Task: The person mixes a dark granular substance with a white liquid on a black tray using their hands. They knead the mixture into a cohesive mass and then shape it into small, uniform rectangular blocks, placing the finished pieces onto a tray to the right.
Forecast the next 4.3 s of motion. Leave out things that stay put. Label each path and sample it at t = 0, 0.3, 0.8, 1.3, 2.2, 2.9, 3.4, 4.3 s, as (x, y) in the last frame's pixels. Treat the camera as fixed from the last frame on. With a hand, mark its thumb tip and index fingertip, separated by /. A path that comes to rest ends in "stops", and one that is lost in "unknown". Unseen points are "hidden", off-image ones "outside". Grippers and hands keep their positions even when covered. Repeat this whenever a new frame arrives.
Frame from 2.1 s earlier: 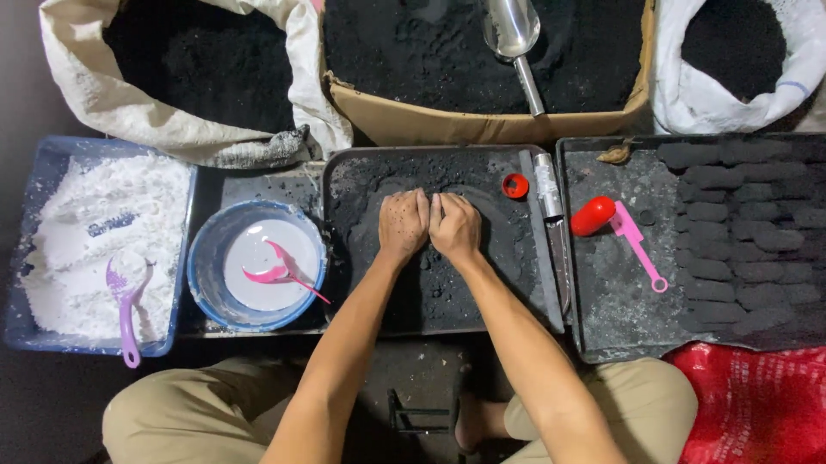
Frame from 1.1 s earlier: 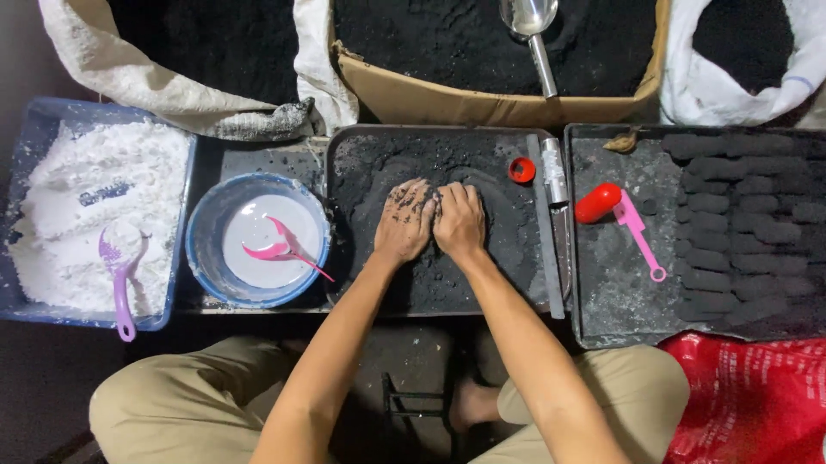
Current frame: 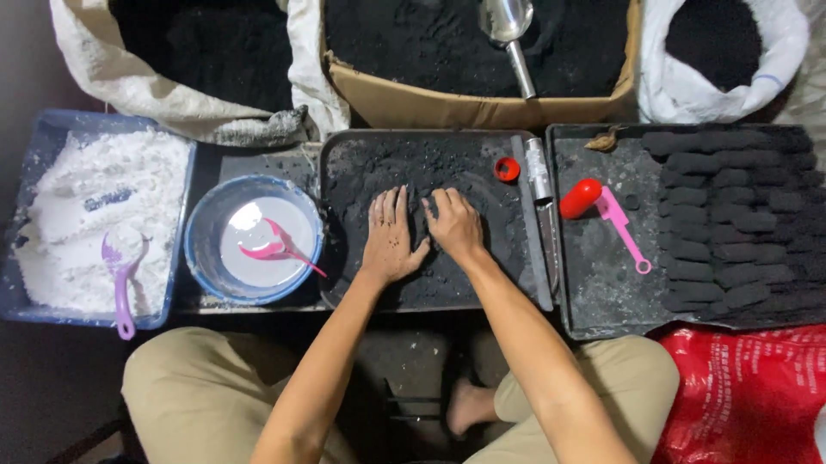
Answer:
left hand: (427, 243)/(404, 190) (415, 230)/(414, 196) (415, 221)/(404, 205) (447, 258)/(424, 187) (422, 194)/(418, 200) (406, 221)/(373, 193) (438, 208)/(433, 191) (363, 170)/(394, 168)
right hand: (425, 208)/(435, 198) (436, 207)/(445, 211) (442, 197)/(451, 203) (445, 183)/(450, 199) (414, 244)/(435, 189) (427, 247)/(447, 193) (418, 259)/(438, 194) (397, 229)/(397, 190)

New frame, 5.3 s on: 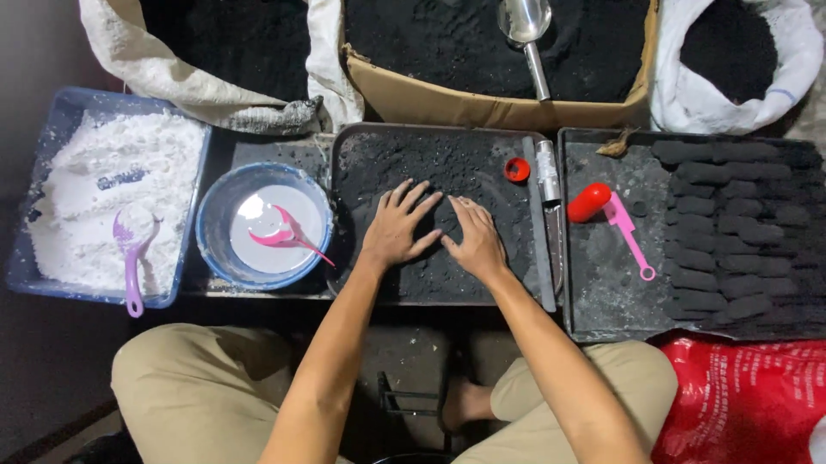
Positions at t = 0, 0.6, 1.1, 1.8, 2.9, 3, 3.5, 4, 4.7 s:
left hand: (439, 234)/(440, 194) (425, 226)/(426, 207) (428, 224)/(436, 207) (421, 220)/(427, 184) (444, 218)/(440, 206) (450, 230)/(437, 179) (417, 242)/(397, 200) (413, 236)/(395, 202) (429, 232)/(446, 201)
right hand: (442, 239)/(451, 199) (450, 234)/(455, 205) (459, 228)/(460, 200) (457, 227)/(459, 200) (469, 214)/(470, 195) (470, 215)/(476, 193) (407, 229)/(402, 202) (408, 199)/(421, 206) (446, 221)/(443, 205)

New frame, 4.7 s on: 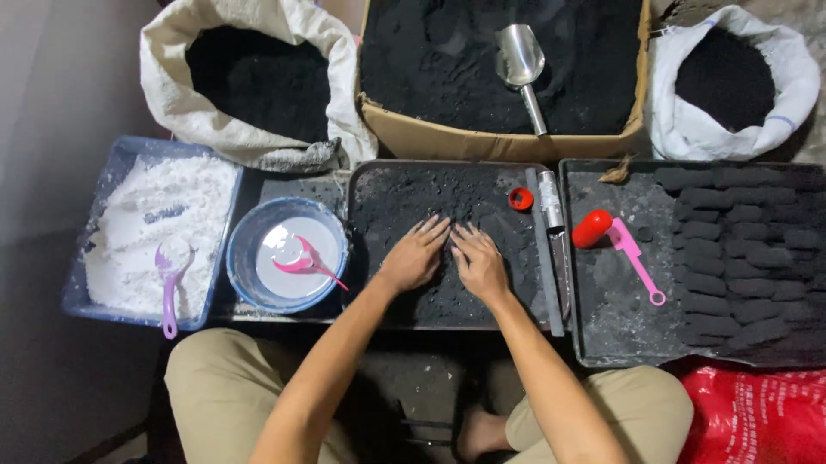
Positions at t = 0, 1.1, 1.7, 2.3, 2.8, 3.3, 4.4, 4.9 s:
pile of black granular mixture: (441, 242) (442, 237) (445, 243) (450, 241) (440, 238) (441, 238) (433, 249) (420, 248)
left hand: (437, 258)/(452, 230) (421, 179)/(444, 183) (416, 213)/(418, 201) (413, 225)/(414, 210) (417, 195)/(438, 193) (429, 234)/(430, 206) (455, 274)/(451, 247) (405, 305)/(396, 284)
right hand: (453, 249)/(450, 233) (455, 187)/(442, 182) (473, 218)/(473, 203) (499, 248)/(501, 230) (447, 192)/(434, 199) (449, 243)/(450, 213) (315, 279)/(327, 275) (314, 247)/(327, 253)

